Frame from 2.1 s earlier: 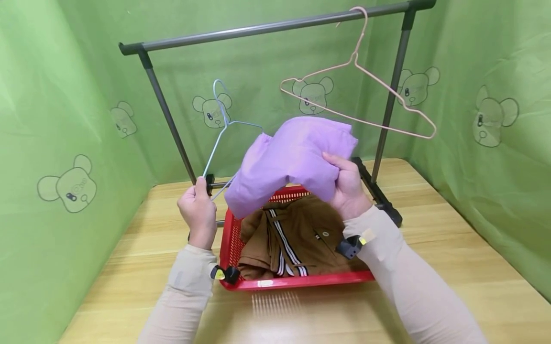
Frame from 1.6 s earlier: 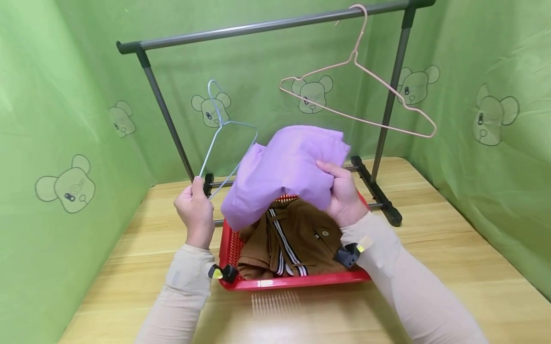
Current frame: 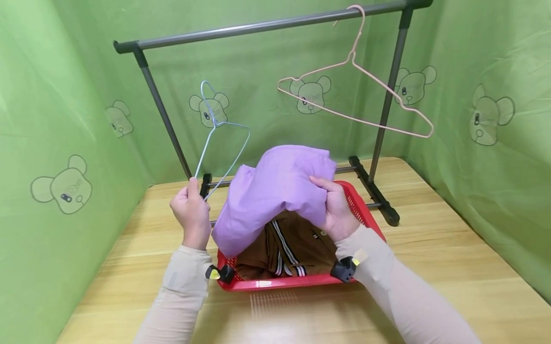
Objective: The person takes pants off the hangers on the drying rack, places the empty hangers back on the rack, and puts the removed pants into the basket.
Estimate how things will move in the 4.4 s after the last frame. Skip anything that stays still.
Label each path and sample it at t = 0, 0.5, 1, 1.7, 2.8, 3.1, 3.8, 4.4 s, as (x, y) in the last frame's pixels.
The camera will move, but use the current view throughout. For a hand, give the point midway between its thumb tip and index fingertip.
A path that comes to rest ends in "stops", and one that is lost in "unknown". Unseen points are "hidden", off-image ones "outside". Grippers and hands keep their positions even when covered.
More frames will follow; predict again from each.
purple pants: (275, 190) (275, 196) (274, 199) (280, 209) (289, 220) (291, 222) (292, 227) (291, 232)
right hand: (318, 175) (316, 180) (315, 183) (322, 189) (332, 198) (332, 205) (337, 212) (337, 219)

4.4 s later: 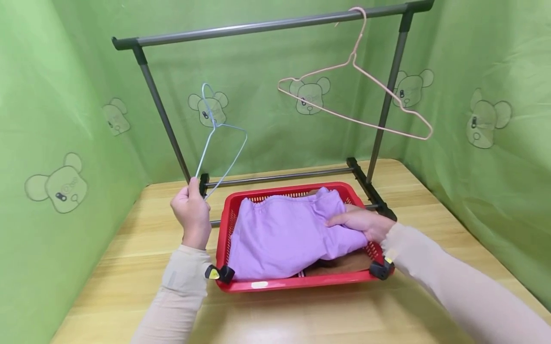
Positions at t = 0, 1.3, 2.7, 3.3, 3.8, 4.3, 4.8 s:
light blue hanger: (218, 145) (215, 144) (213, 139) (207, 126) (202, 107) (200, 94) (207, 103)
left hand: (213, 188) (209, 186) (204, 184) (198, 175) (191, 162) (190, 149) (197, 145)
right hand: (336, 220) (338, 230) (348, 206) (358, 198) (362, 204) (363, 206) (367, 204)

